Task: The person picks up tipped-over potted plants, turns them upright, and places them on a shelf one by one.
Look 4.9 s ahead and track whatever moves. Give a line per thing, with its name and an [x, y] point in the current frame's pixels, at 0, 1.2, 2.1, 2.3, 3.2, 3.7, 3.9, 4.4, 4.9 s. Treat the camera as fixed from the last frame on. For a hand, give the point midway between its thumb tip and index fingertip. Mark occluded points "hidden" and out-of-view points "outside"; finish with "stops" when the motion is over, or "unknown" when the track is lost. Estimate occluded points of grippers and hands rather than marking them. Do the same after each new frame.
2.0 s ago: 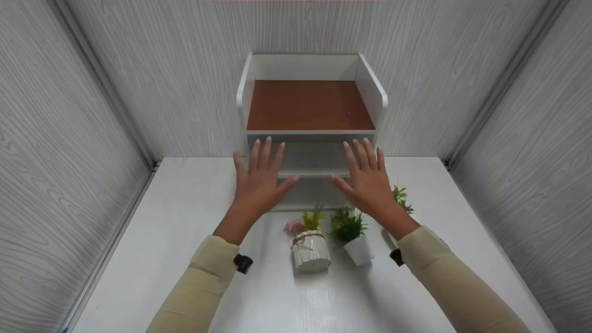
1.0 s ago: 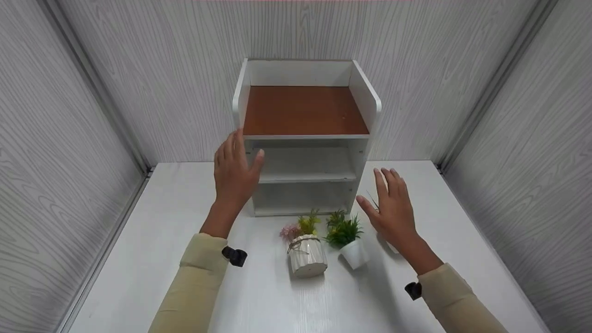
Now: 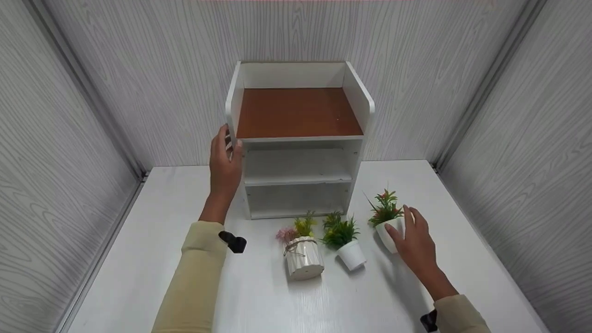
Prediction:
red-flowered plant in round white pot: [388, 221] [388, 221] [391, 222] [395, 223] [401, 231] [402, 234] [401, 234] [401, 232] [397, 228]
right hand: [392, 211] [393, 220] [395, 224] [397, 227] [398, 234] [397, 235] [398, 234] [399, 232] [396, 229]

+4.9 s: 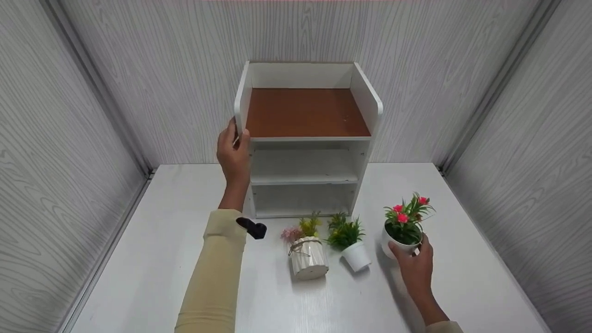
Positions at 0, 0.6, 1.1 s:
red-flowered plant in round white pot: [403, 230] [390, 210] [374, 178]
right hand: [402, 231] [390, 214] [376, 185]

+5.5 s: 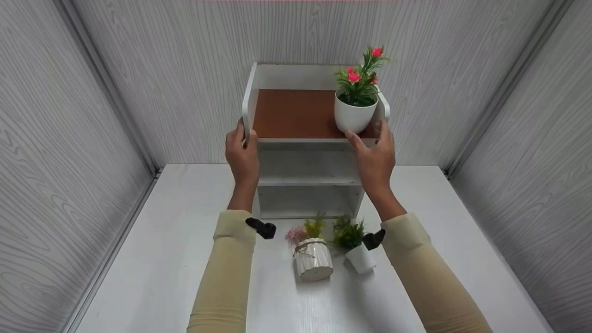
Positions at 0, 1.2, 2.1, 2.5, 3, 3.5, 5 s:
right hand: [359, 123] [366, 233] [357, 243] [357, 243] [361, 238] [364, 243] [359, 246]

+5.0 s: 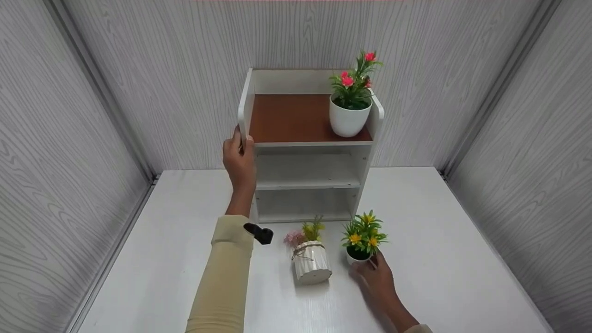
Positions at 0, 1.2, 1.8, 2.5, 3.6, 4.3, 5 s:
yellow-flowered plant in small white pot: [361, 248] [356, 231] [345, 185] [315, 134] [304, 109] [308, 106] [308, 105]
right hand: [357, 248] [354, 231] [342, 188] [316, 139] [301, 112] [305, 107] [309, 111]

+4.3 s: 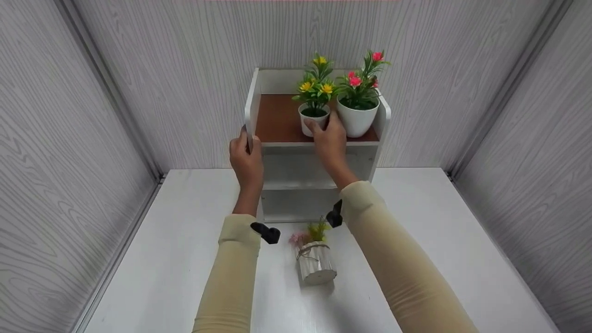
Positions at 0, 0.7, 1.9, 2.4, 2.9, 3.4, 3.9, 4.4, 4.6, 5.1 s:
right hand: [311, 107] [315, 111] [339, 181] [329, 226] [318, 243] [317, 247] [319, 251] [322, 260] stops

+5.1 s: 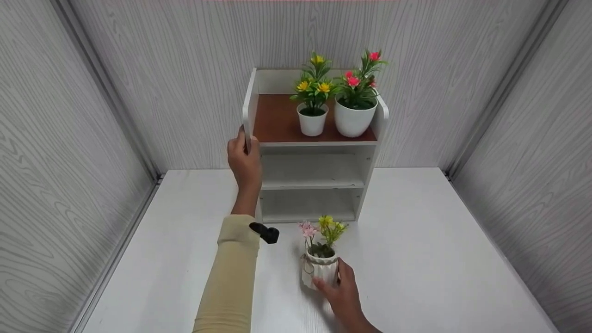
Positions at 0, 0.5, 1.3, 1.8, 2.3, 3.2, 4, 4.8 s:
pink and yellow flowers in ribbed pot with twine: [320, 259] [319, 251] [320, 251] [320, 254] [320, 255] [320, 253] [318, 249] [314, 216]
right hand: [321, 261] [321, 254] [320, 253] [320, 256] [320, 251] [319, 249] [317, 246] [314, 214]

